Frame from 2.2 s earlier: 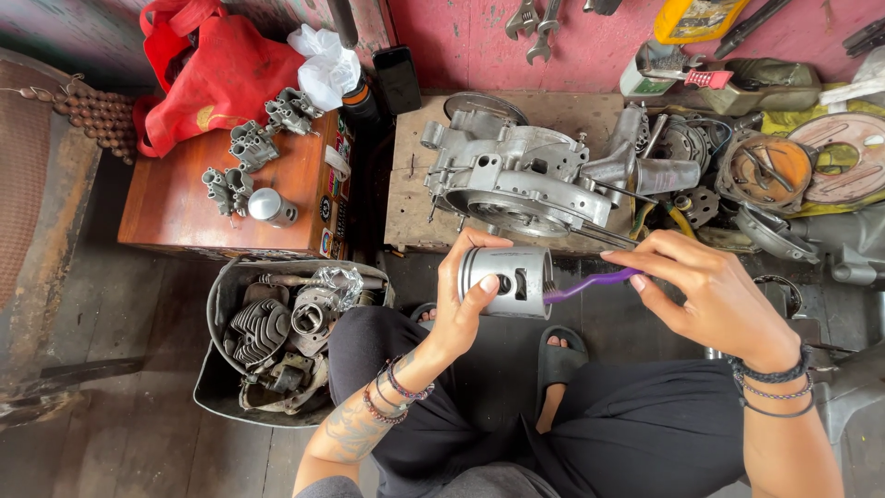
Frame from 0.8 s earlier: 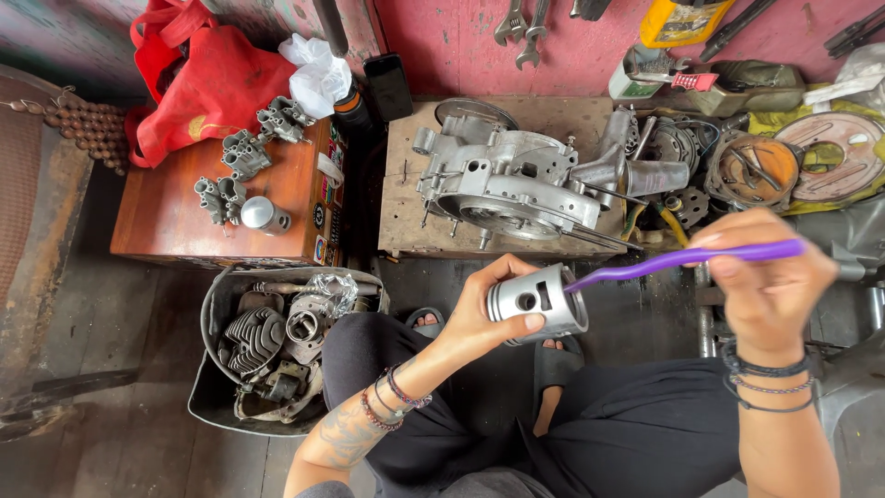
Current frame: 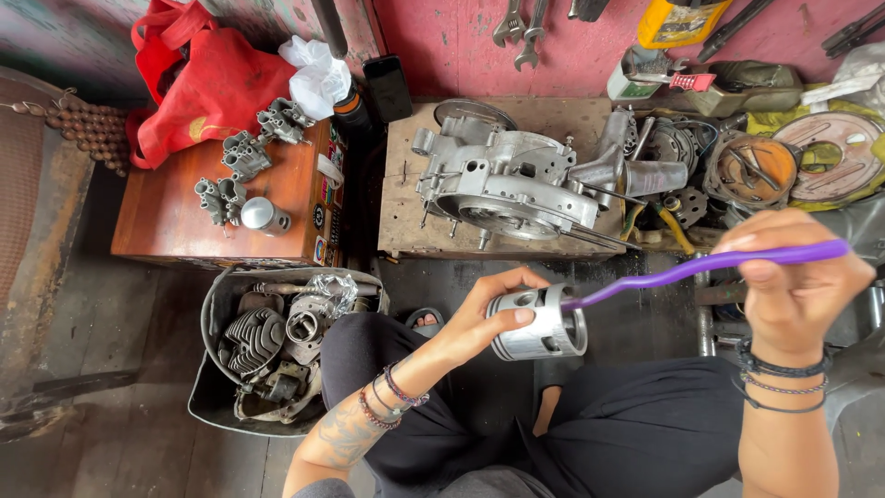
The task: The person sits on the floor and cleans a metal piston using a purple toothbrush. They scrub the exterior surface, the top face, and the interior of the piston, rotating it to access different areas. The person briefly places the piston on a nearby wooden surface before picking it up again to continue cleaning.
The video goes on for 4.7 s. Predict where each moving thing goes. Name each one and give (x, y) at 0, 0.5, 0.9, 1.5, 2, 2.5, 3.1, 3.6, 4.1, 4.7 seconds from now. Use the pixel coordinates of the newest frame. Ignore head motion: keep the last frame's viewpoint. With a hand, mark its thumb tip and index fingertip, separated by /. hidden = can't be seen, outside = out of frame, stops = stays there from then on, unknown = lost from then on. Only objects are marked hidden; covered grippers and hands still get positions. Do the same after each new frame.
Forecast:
silver metal piston: (536, 324) (533, 320) (528, 308) stops
purple toothbrush: (701, 264) (721, 262) (737, 249) (701, 263) (670, 270) (697, 263) (696, 261) (677, 268) (677, 266) (699, 260)
left hand: (526, 319)/(548, 301) (520, 313)/(540, 303) (513, 308)/(534, 288) stops
right hand: (743, 259)/(753, 248) (776, 257)/(780, 246) (854, 242)/(830, 234) (766, 250)/(764, 244) (707, 260)/(711, 255) (757, 247)/(751, 239) (761, 245)/(754, 241) (724, 254)/(722, 250) (723, 260)/(721, 249) (767, 249)/(761, 244)

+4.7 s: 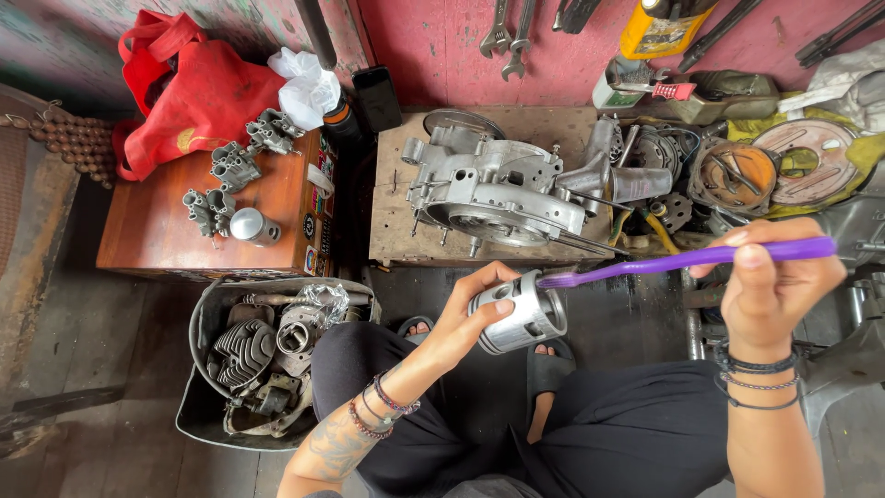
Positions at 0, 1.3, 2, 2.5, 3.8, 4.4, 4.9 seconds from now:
silver metal piston: (519, 313) (520, 313) (519, 313) (521, 313) (520, 313) (530, 324) (533, 329)
purple toothbrush: (686, 259) (676, 262) (662, 264) (671, 263) (681, 269) (679, 263) (668, 272)
left hand: (505, 308)/(520, 291) (507, 311)/(521, 293) (507, 311)/(523, 293) (510, 313)/(526, 297) (503, 285)/(531, 300) (508, 343)/(543, 304) (512, 351)/(543, 315)
right hand: (750, 246)/(745, 241) (729, 249)/(726, 241) (706, 251)/(703, 244) (718, 251)/(714, 243) (740, 262)/(746, 257) (733, 250)/(728, 243) (719, 256)/(711, 251)

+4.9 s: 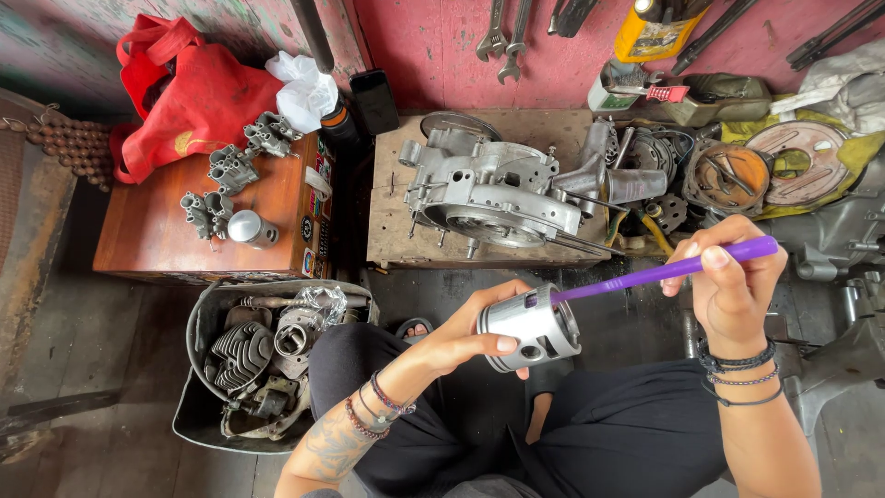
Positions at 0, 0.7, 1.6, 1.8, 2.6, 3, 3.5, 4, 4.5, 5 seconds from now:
silver metal piston: (530, 328) (528, 324) (506, 332) (496, 339) (514, 317) (510, 311) (504, 302) (514, 295) (519, 320) (517, 323)
purple toothbrush: (661, 273) (659, 270) (684, 293) (689, 314) (692, 327) (657, 360) (656, 337) (637, 314) (605, 359) (581, 340)
left hand: (509, 349)/(539, 314) (510, 344)/(542, 291) (476, 353)/(507, 304) (460, 330)/(507, 294) (516, 368)/(510, 262) (523, 340)/(501, 269) (518, 314)/(487, 259) (515, 291)/(499, 251) (542, 333)/(518, 273) (545, 334)/(524, 294)
right hand: (710, 256)/(702, 251) (707, 256)/(697, 253) (805, 271)/(775, 270) (814, 292)/(777, 284) (824, 376)/(783, 334) (705, 408)/(709, 375) (713, 361)/(715, 343) (636, 342)/(640, 325) (593, 385)/(568, 365) (593, 349)/(575, 353)

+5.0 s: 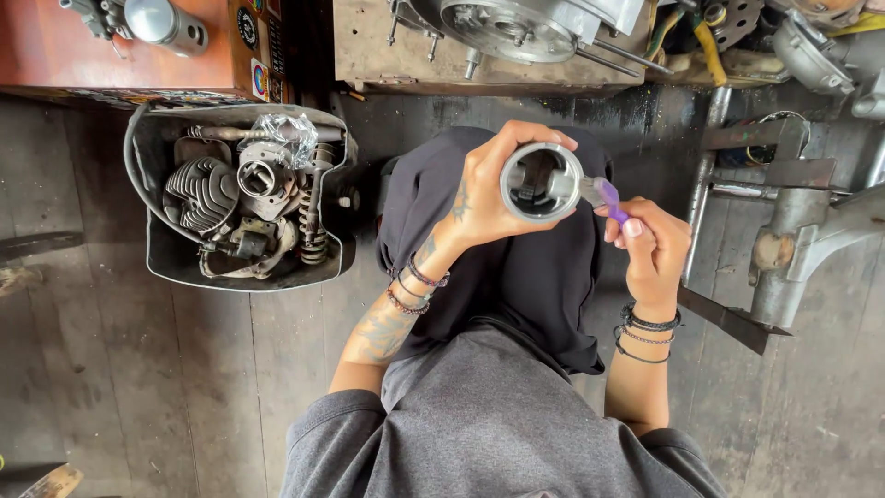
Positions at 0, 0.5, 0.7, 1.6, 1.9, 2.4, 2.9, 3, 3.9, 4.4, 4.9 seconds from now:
purple toothbrush: (613, 203) (610, 204) (608, 209) (621, 168) (627, 165) (635, 163) (605, 195) (605, 199) (620, 210) (630, 196) (612, 227)
left hand: (576, 198)/(555, 143) (569, 247)/(550, 130) (511, 150)/(576, 151) (479, 116)/(567, 125) (490, 119)/(568, 134) (496, 124)/(569, 139) (495, 126)/(568, 135) (495, 126)/(569, 136) (498, 130)/(569, 143) stops
right hand: (628, 215)/(600, 218) (611, 222)/(593, 223) (608, 226)/(584, 226) (615, 166)/(607, 160) (613, 164)/(611, 158) (611, 163)/(614, 154) (626, 213)/(606, 182) (624, 218)/(611, 201) (634, 222)/(624, 210) (635, 209)/(624, 198) (631, 236)/(622, 227)

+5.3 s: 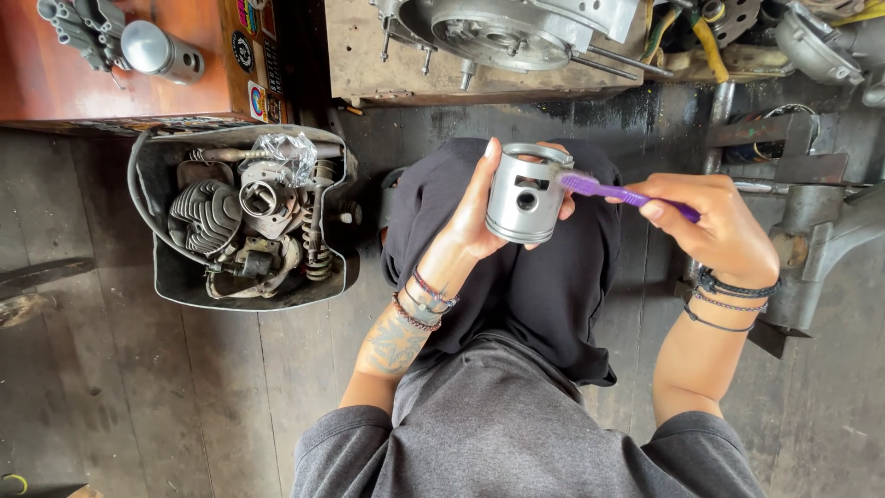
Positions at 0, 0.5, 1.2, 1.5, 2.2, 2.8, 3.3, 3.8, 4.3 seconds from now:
purple toothbrush: (626, 196) (609, 211) (626, 198) (626, 195) (613, 225) (611, 217) (600, 219) (622, 217) (607, 229)
right hand: (643, 212)/(632, 196) (632, 210)/(606, 210) (651, 203)/(626, 207) (653, 197)/(626, 202) (630, 226)/(606, 231) (632, 218)/(606, 222) (620, 223)/(597, 227) (644, 232)/(627, 217) (631, 227)/(604, 228)

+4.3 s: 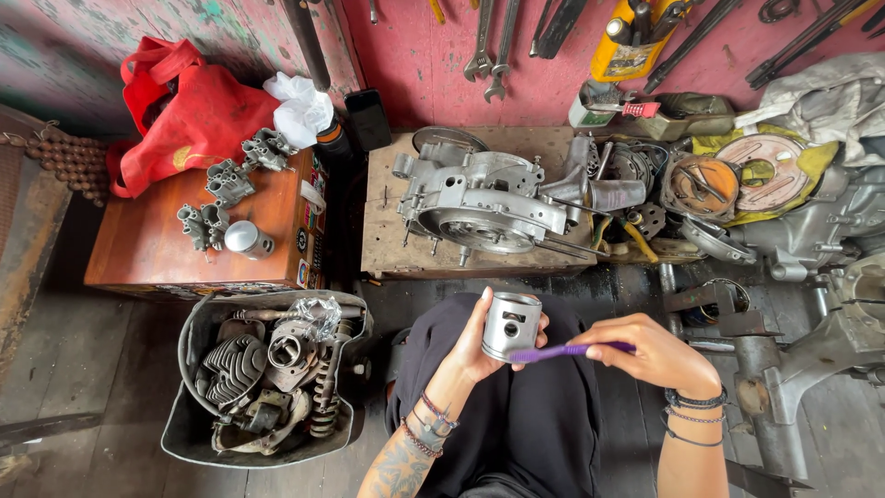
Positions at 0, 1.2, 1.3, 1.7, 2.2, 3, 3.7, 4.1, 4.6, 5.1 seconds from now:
purple toothbrush: (573, 350) (573, 350) (572, 352) (577, 330) (603, 272) (550, 251) (534, 261) (532, 261) (551, 253) (541, 262)
right hand: (589, 347)/(571, 350) (591, 349)/(579, 360) (590, 348)/(579, 357) (614, 336)/(589, 329) (638, 229)/(631, 222) (571, 205)/(548, 202) (546, 215)/(533, 226) (546, 214)/(531, 224) (563, 208)/(549, 216) (551, 219)/(534, 223)

